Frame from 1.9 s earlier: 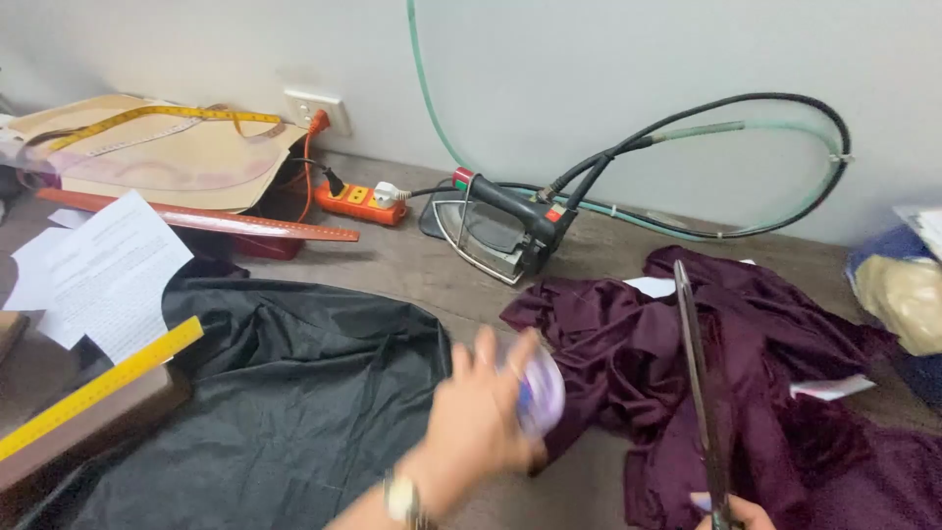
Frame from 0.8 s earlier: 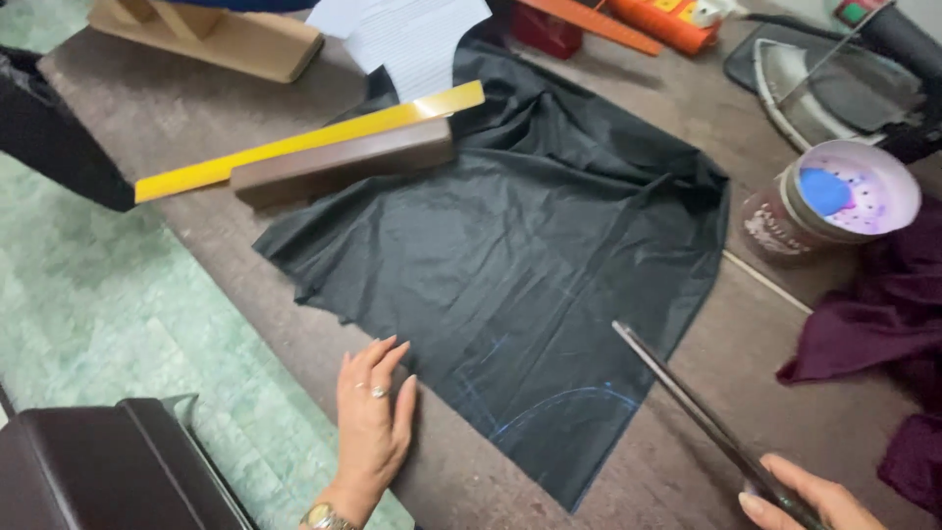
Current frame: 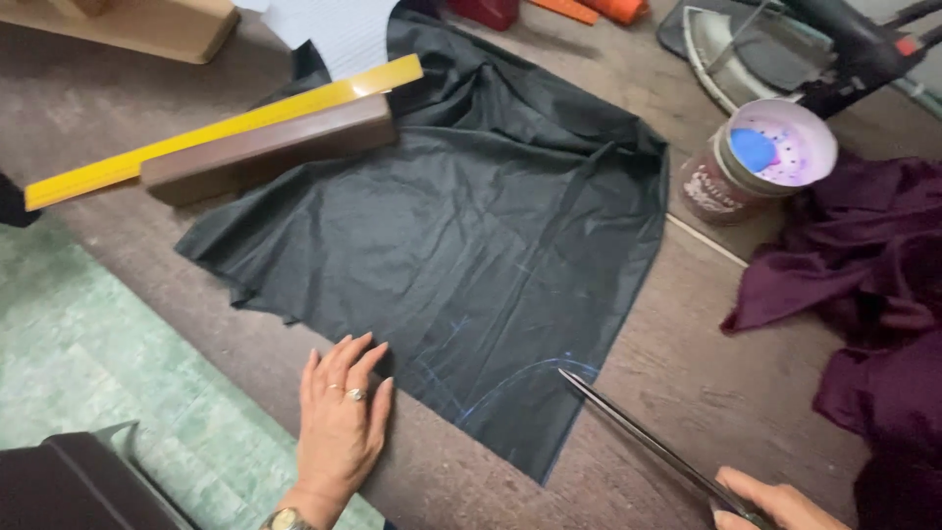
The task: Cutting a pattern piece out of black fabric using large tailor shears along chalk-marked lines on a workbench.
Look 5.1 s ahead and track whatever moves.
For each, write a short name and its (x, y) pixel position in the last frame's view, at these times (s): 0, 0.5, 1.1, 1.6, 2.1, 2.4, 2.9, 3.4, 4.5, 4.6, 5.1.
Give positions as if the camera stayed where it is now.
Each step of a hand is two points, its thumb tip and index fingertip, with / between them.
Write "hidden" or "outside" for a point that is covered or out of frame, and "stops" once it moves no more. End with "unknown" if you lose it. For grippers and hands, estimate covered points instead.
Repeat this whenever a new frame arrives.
large tailor shears with green handles: (689, 471) (770, 458) (742, 439) (727, 449) (741, 453) (748, 455) (748, 444) (754, 466) (760, 471) (761, 469) (750, 470)
left hand: (388, 385)/(381, 349) (547, 476)/(560, 440) (570, 473)/(574, 414) (574, 459)/(575, 419) (570, 464)/(575, 422) (564, 478)/(575, 418) (570, 465)/(577, 412) (562, 460)/(570, 419) stops
right hand: (715, 514)/(719, 499) (838, 516)/(809, 467) (878, 444)/(836, 426) (867, 402)/(831, 387) (836, 426)/(811, 406) (816, 462)/(797, 437) (841, 528)/(771, 451) (761, 485)/(739, 453) (766, 490)/(742, 475) (764, 490)/(746, 494) (753, 492)/(731, 465)

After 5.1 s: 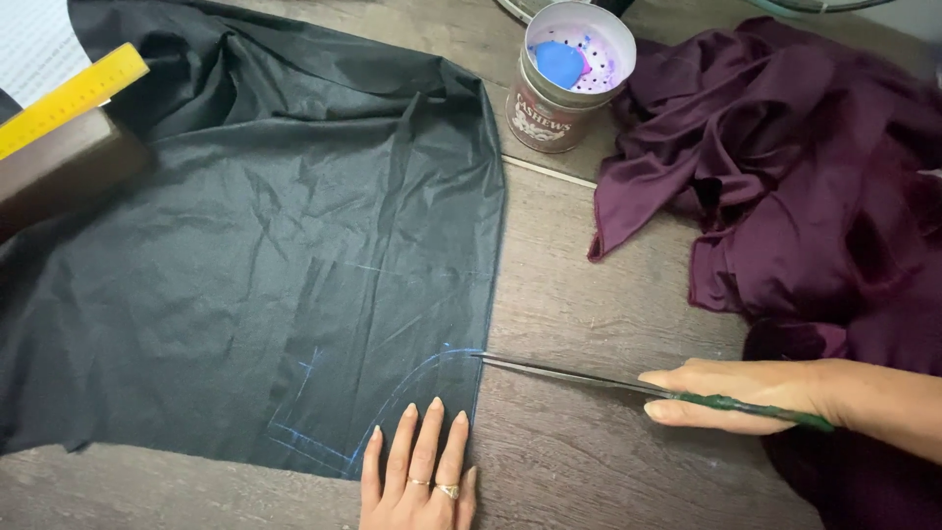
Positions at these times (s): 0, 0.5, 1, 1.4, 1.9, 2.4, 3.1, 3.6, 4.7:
right hand: (658, 415)/(638, 389) (665, 416)/(639, 383) (661, 418)/(655, 412) (663, 419)/(653, 435) (656, 417)/(677, 430) (656, 419)/(681, 422) (656, 414)/(689, 422) (652, 414)/(691, 417) (648, 403)/(653, 400)

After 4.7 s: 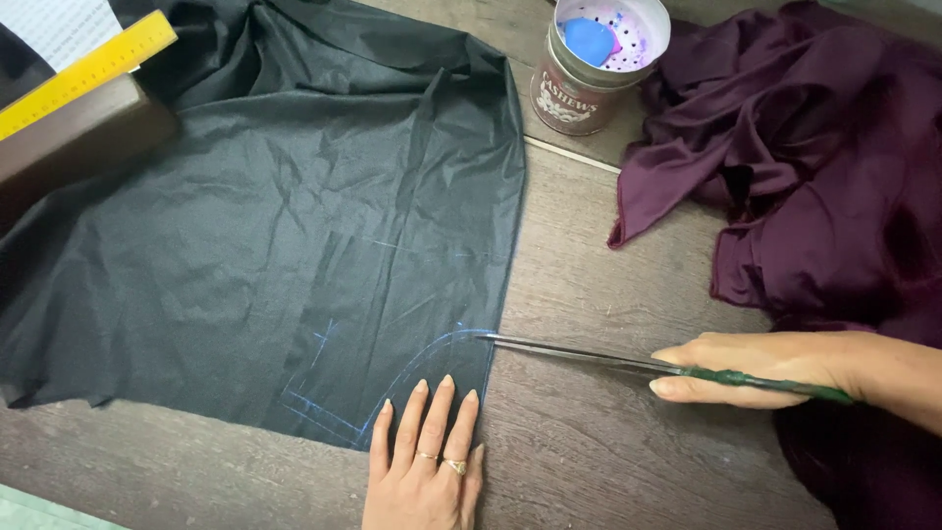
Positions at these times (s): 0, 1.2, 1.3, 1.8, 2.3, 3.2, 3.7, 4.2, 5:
large tailor shears with green handles: (665, 368) (668, 367) (668, 367) (666, 366) (668, 363) (653, 339) (650, 337) (650, 333) (643, 317)
right hand: (663, 395)/(668, 393) (659, 394)/(695, 406) (660, 393)/(697, 405) (658, 392)/(702, 396) (662, 391)/(699, 397) (647, 369)/(697, 362) (648, 368)/(694, 361) (646, 364)/(697, 352) (640, 345)/(691, 334)

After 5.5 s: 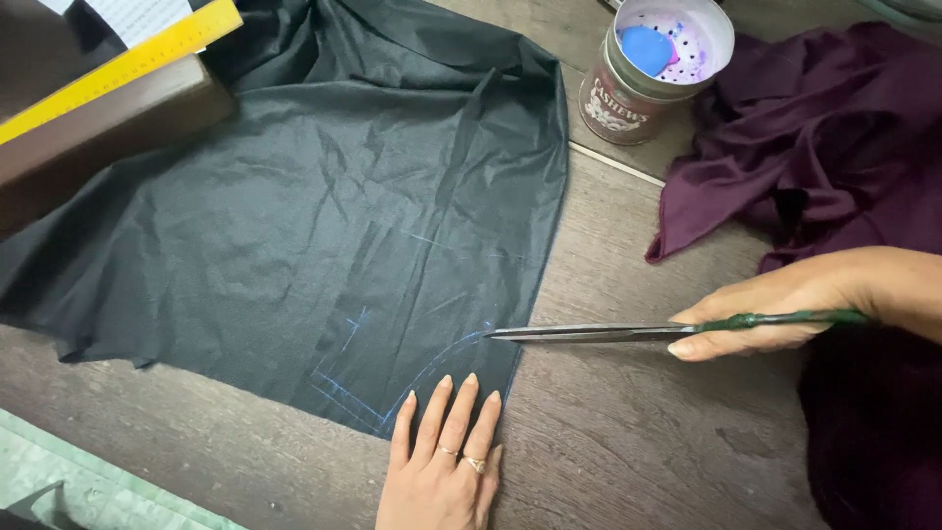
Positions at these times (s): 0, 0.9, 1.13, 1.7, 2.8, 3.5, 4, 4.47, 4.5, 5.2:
large tailor shears with green handles: (674, 331) (668, 328) (668, 328) (667, 326) (651, 306) (649, 298) (637, 292) (633, 289) stops
right hand: (675, 359)/(728, 349) (670, 356)/(716, 341) (669, 357)/(710, 346) (668, 356)/(712, 342) (661, 336)/(702, 311) (659, 330)/(705, 302) (649, 323)/(688, 294) (645, 321)/(684, 286) stops

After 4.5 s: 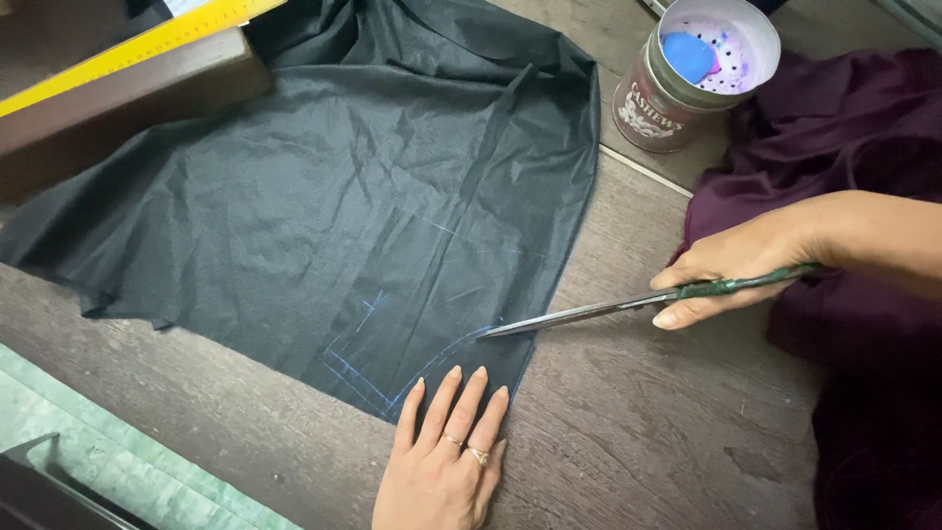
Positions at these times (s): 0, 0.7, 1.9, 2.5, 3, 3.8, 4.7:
large tailor shears with green handles: (653, 299) (652, 292) (650, 290) (648, 292) (649, 288) (633, 282) (637, 275)
right hand: (664, 332)/(706, 300) (662, 324)/(706, 296) (660, 324)/(702, 294) (660, 323)/(702, 294) (659, 319)/(702, 288) (644, 315)/(688, 284) (650, 309)/(689, 268)

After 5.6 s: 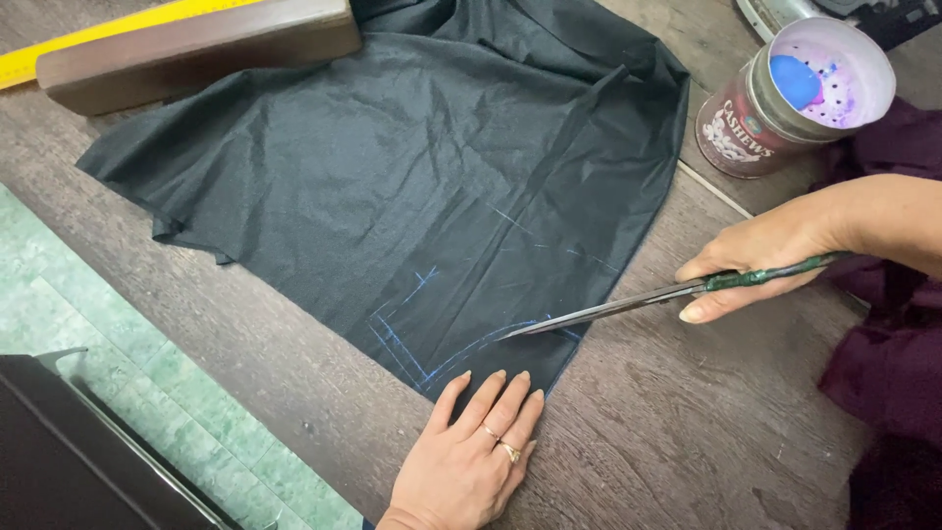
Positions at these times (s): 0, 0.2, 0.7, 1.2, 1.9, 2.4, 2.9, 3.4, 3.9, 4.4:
large tailor shears with green handles: (676, 290) (665, 290) (658, 284) (657, 284) (656, 282) (656, 278) (643, 279) (636, 278) stops
right hand: (689, 324)/(734, 293) (680, 323)/(726, 295) (671, 316)/(718, 286) (671, 316)/(717, 286) (671, 315)/(715, 288) (671, 310)/(717, 281) (657, 310)/(688, 292) (652, 308)/(674, 291) (653, 304)/(691, 276) (650, 302)/(683, 288)

